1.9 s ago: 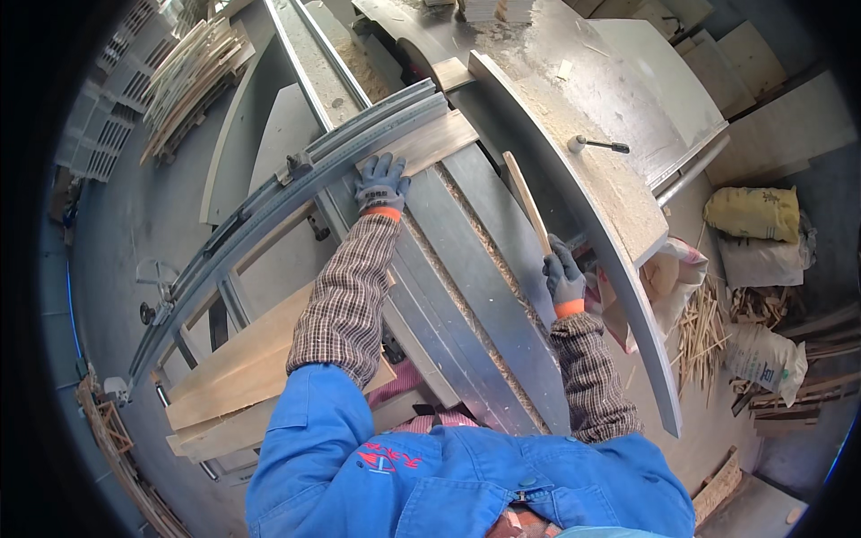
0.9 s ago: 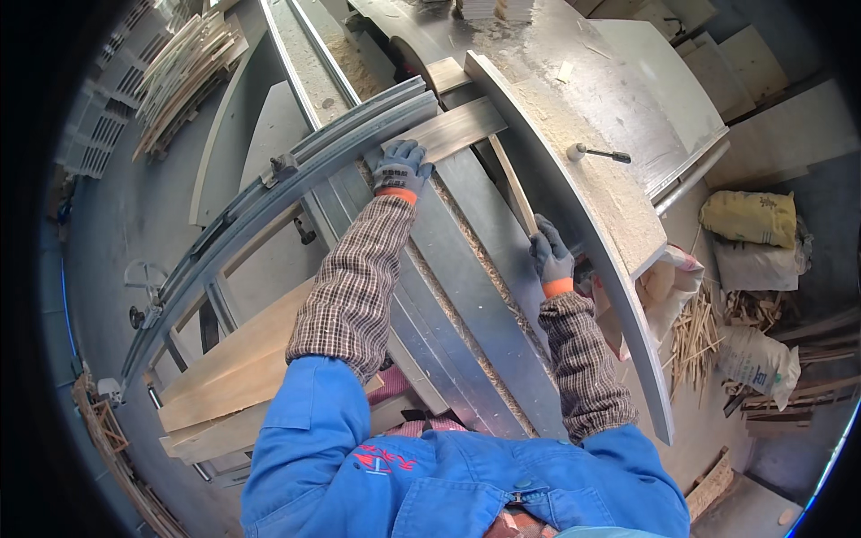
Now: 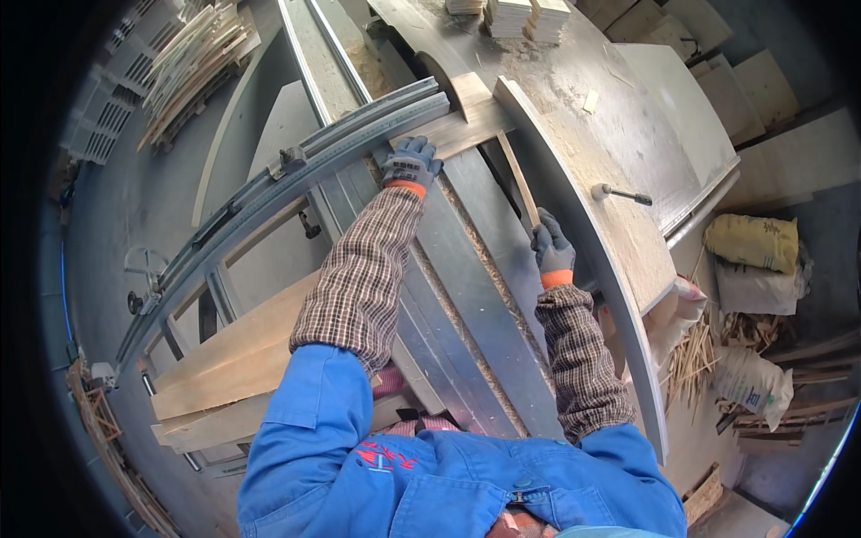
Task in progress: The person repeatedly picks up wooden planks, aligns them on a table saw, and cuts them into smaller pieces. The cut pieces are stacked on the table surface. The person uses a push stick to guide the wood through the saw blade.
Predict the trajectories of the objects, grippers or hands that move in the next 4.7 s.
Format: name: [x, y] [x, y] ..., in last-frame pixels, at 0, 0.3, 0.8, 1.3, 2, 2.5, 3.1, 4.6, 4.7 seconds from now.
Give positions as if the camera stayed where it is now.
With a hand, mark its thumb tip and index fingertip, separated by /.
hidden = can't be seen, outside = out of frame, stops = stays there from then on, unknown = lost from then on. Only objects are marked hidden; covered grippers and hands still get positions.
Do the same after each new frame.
wooden push stick: [519, 179] [517, 179] [527, 198] [530, 216] [513, 185] [514, 176] [518, 180] [537, 283] [532, 280]
short wooden plank: [452, 133] [439, 138] [435, 139] [475, 161] [468, 127] [459, 122] [440, 137] hidden hidden
small square wood block: hidden [487, 121] [475, 92] stops
small square wood block: hidden hidden hidden hidden hidden hidden [482, 115] [551, 129] [551, 129]
metal sliding saw table with crosscut fence: [444, 247] [446, 248] [439, 239] [439, 239] [439, 239] [446, 227] [437, 236] [478, 248] [473, 247]
left hand: [438, 163]/[429, 147] [436, 163]/[428, 146] [425, 168]/[426, 154] [474, 191]/[469, 170] [458, 154]/[453, 142] [461, 144]/[455, 132] [433, 152]/[435, 145] [417, 391]/[406, 365] [410, 395]/[395, 365]
right hand: [538, 226]/[537, 212] [535, 224]/[533, 210] [543, 250]/[545, 235] [548, 269]/[551, 253] [531, 230]/[533, 214] [531, 219]/[532, 206] [538, 229]/[538, 215] [567, 350]/[582, 333] [555, 351]/[573, 332]

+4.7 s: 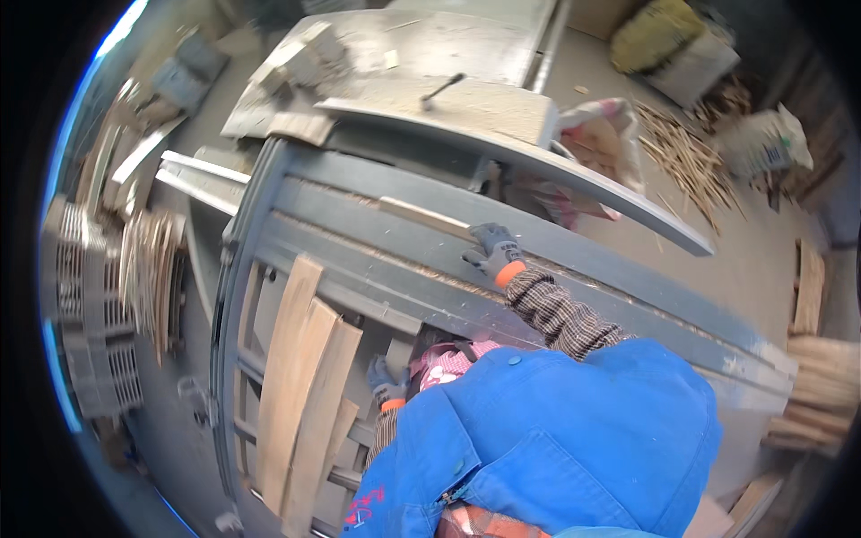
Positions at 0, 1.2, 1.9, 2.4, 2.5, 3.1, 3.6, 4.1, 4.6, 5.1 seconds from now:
wooden push stick: [428, 219] [386, 176] [478, 234] [454, 286] stops
small square wood block: [281, 124] [281, 124] [281, 124] [281, 124] [281, 124] [281, 124] [281, 124] [281, 124] [298, 152] [313, 83]
small square wood block: [299, 126] [299, 126] [299, 126] [299, 126] [299, 126] [299, 126] [299, 126] [314, 145] [293, 148] [305, 83]
small square wood block: [319, 130] [330, 164] [358, 141] [358, 141] [358, 141] [394, 146] [373, 136] [344, 131] [309, 142] [316, 77]
metal sliding saw table with crosscut fence: [383, 234] [370, 256] [365, 249] [339, 224] [331, 225] stops
left hand: [410, 370]/[382, 352] [409, 396]/[380, 380] [404, 396]/[374, 378] [359, 359]/[334, 348] [350, 358]/[326, 346] [359, 357]/[337, 346] [358, 361]/[336, 349] stops
right hand: [470, 250]/[476, 227] [405, 198]/[409, 186] [509, 263]/[510, 258] [476, 235]/[473, 223] [440, 194]/[435, 184] [404, 143]/[395, 139] [368, 131]/[366, 122] [342, 145]/[342, 119] [310, 156]/[309, 127] [312, 101]/[323, 67]

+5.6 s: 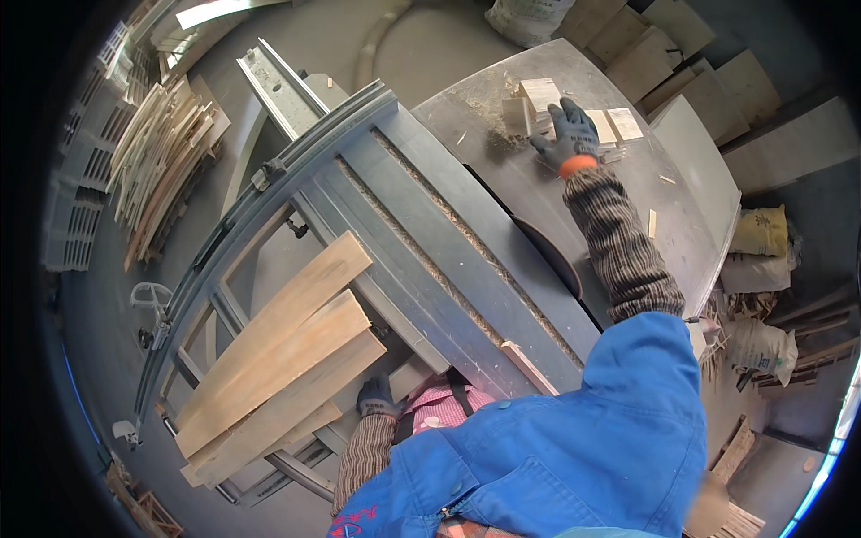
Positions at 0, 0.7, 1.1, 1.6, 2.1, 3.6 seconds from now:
metal sliding saw table with crosscut fence: [420, 235] [420, 235] [420, 235] [420, 235] [420, 235] [440, 248]
right hand: [536, 138]/[554, 105] [480, 138]/[498, 123] [476, 125]/[488, 102] [469, 135]/[489, 117] [458, 146]/[476, 108] [554, 410]/[558, 403]

